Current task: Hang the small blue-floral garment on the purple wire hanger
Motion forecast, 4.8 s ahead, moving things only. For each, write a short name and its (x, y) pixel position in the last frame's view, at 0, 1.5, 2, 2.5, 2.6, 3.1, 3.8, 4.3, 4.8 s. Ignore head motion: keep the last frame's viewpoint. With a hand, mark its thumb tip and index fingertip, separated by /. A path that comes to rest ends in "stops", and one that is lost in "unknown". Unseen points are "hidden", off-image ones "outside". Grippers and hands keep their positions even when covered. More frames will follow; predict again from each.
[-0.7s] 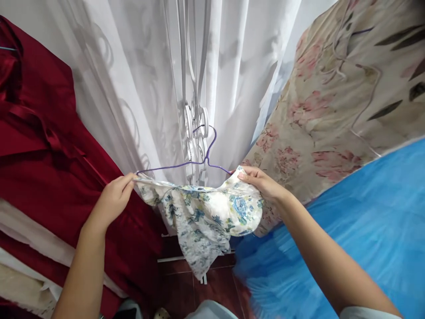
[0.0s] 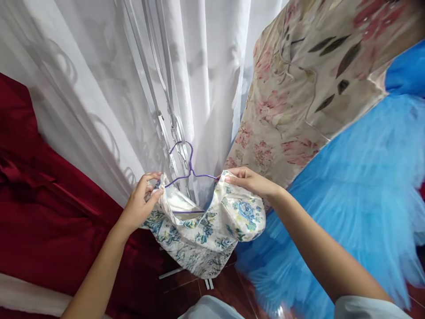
white dress with blue floral print: (206, 232) hidden hidden (192, 249) (192, 240) (185, 235) (185, 234) (200, 235) (183, 229)
purple wire hanger: (191, 179) hidden hidden (178, 182) stops
right hand: (227, 179)/(221, 185) (235, 255)/(230, 262) (242, 258)/(237, 266) (202, 260)/(201, 262) (193, 257)/(196, 257) (195, 255)/(201, 264) (194, 268)/(193, 280) (196, 221)/(202, 237) (190, 184)/(188, 201)

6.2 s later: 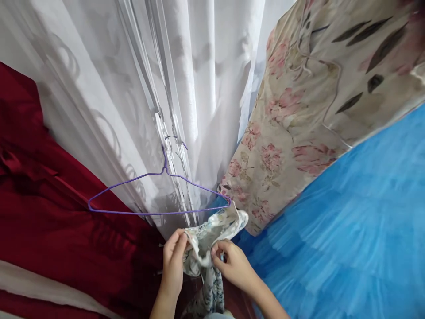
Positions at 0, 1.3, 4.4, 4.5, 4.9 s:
white dress with blue floral print: (209, 253) (201, 251) (177, 243) (179, 243) (181, 232)
purple wire hanger: (165, 182) (167, 185) (181, 183) stops
left hand: (188, 237)/(191, 240) (160, 259)/(163, 259) unknown
right hand: (215, 260)/(213, 258) (208, 188)/(199, 184) (215, 262)/(208, 262) (204, 257)/(202, 256) (190, 248)/(195, 264)

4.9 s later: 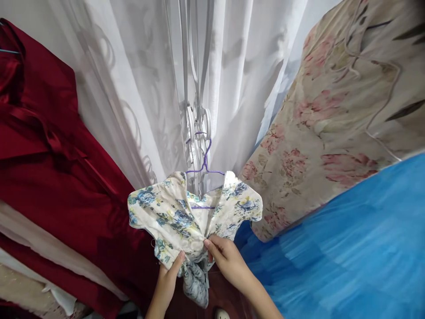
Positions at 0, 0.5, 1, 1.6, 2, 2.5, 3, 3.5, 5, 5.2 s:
white dress with blue floral print: (194, 226) (202, 219) (212, 228) (209, 230) (207, 212) (230, 280) (271, 274) (219, 240) (197, 275) (159, 276)
purple wire hanger: (204, 175) (204, 175) (204, 175) (204, 175) (204, 175) (204, 175) (204, 175) (202, 176) (173, 244) (152, 205)
left hand: (183, 253)/(176, 239) (207, 255)/(209, 249) (215, 265)/(220, 264) (197, 189)/(199, 189) (130, 196)/(131, 201) (220, 237)/(222, 242) (241, 274)/(238, 260) (175, 229)/(180, 226) (168, 195)/(175, 211) (180, 180)/(187, 202)
right hand: (204, 242)/(208, 257) (208, 249)/(202, 262) (213, 189)/(203, 197) (211, 200)/(208, 212) (205, 231)/(205, 244) (228, 268)/(226, 254) (275, 231)/(278, 240) (230, 183)/(219, 179) (333, 300)/(274, 292) unknown

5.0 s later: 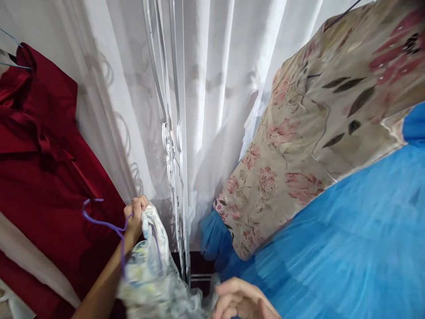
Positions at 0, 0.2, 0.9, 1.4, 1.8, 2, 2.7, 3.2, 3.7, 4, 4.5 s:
white dress with blue floral print: (153, 279) (112, 275) (146, 250) (160, 241) (161, 243) (167, 239) (171, 233) (167, 242) (185, 235) (190, 253) (196, 297)
purple wire hanger: (124, 239) (110, 202) (143, 190) (160, 183) stops
left hand: (139, 199)/(145, 216) (151, 186)/(157, 207) unknown

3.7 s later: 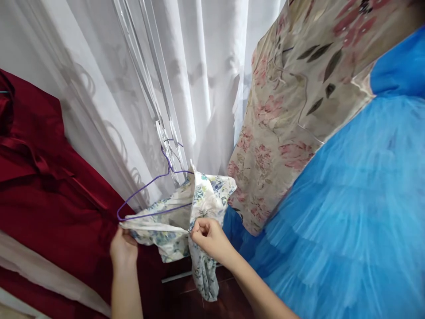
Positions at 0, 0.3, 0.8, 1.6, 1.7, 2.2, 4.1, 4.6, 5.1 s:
white dress with blue floral print: (198, 222) (206, 237) (219, 272) (191, 242) (186, 239) (173, 225) hidden hidden (179, 232)
purple wire hanger: (171, 180) (171, 180) (171, 180) (162, 176) (157, 175) (158, 175) hidden hidden (181, 175)
left hand: (125, 222)/(127, 224) (176, 229)/(177, 238) (214, 261)/(215, 251) (155, 240)/(155, 240) (144, 239)/(143, 241) (111, 199)/(118, 193) unknown
right hand: (195, 236)/(199, 240) (201, 252)/(200, 244) (223, 244)/(228, 255) (200, 183)/(192, 179) (197, 189)/(195, 191) (195, 192)/(201, 192) unknown

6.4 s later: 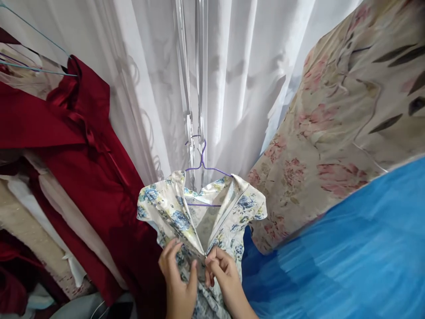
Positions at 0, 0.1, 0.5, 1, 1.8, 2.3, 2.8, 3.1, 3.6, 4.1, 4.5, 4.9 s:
white dress with blue floral print: (201, 230) (203, 226) (200, 221) (191, 222) (190, 214) (191, 206) (201, 221) (194, 229) (194, 245) (205, 261) (222, 258) (213, 238)
left hand: (191, 259)/(181, 245) (203, 266)/(203, 260) (204, 260)/(209, 259) (201, 267)/(205, 270) (195, 188)/(198, 189) (141, 176)/(141, 175) (131, 193)/(137, 194) (141, 191)/(143, 198) (176, 212)/(177, 213) (217, 237)/(220, 223) (220, 268)/(222, 248) (190, 235)/(188, 243)
right hand: (205, 256)/(207, 266) (203, 259)/(207, 269) (203, 238)/(208, 251) (200, 186)/(200, 192) (201, 189)/(204, 196) (196, 203)/(201, 211) (204, 231)/(207, 240) (208, 245)/(210, 253) (225, 242)/(228, 250) unknown

